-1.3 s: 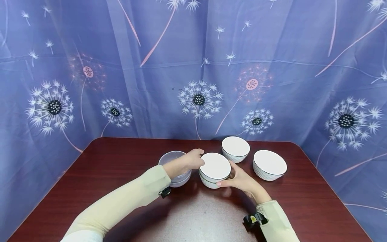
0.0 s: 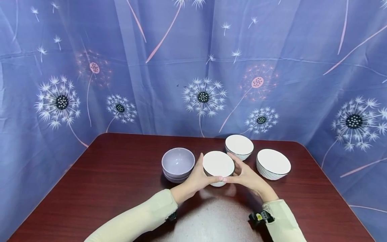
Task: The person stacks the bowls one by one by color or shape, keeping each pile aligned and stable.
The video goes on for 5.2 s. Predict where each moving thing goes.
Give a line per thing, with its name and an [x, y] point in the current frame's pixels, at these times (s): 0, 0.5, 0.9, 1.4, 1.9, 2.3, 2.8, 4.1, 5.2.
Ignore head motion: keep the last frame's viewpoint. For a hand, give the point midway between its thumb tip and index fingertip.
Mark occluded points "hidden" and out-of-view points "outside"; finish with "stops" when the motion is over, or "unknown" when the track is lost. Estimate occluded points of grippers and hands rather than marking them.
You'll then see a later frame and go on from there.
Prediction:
white bowl with dark rim: [273, 164] [273, 164] [273, 164] [273, 164] [273, 164] [272, 164] [272, 164] [272, 159] [260, 148]
right hand: [228, 165] [234, 165] [249, 158] [277, 152] [289, 155] [288, 164] [289, 166] [288, 159] [275, 146]

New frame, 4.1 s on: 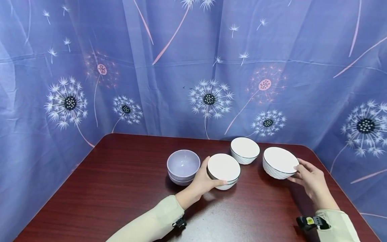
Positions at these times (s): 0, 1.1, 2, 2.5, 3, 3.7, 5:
white bowl with dark rim: [281, 163] [268, 152] [252, 150] [244, 150] [235, 152] [227, 157] [224, 164]
right hand: [296, 163] [283, 150] [268, 147] [259, 146] [251, 146] [242, 151] [239, 155]

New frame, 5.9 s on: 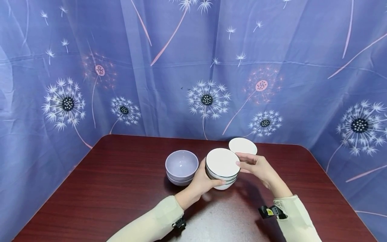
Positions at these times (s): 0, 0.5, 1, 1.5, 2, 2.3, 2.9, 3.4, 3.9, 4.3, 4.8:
right hand: [238, 158] [243, 159] [256, 150] [264, 146] [257, 149] [257, 150] [258, 150] [258, 150] [260, 149] [259, 147] [260, 144]

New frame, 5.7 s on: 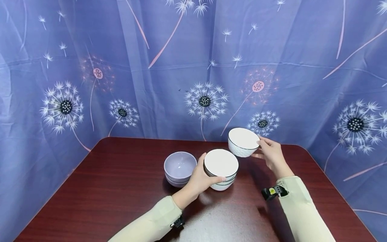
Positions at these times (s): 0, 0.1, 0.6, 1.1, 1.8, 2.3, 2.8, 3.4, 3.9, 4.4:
white bowl with dark rim: [244, 143] [243, 142] [242, 140] [237, 141] [228, 147] [222, 153] [220, 158] [220, 159] stops
right hand: [260, 138] [260, 138] [259, 136] [253, 135] [243, 139] [238, 143] [234, 147] [235, 149] [236, 151] [236, 152]

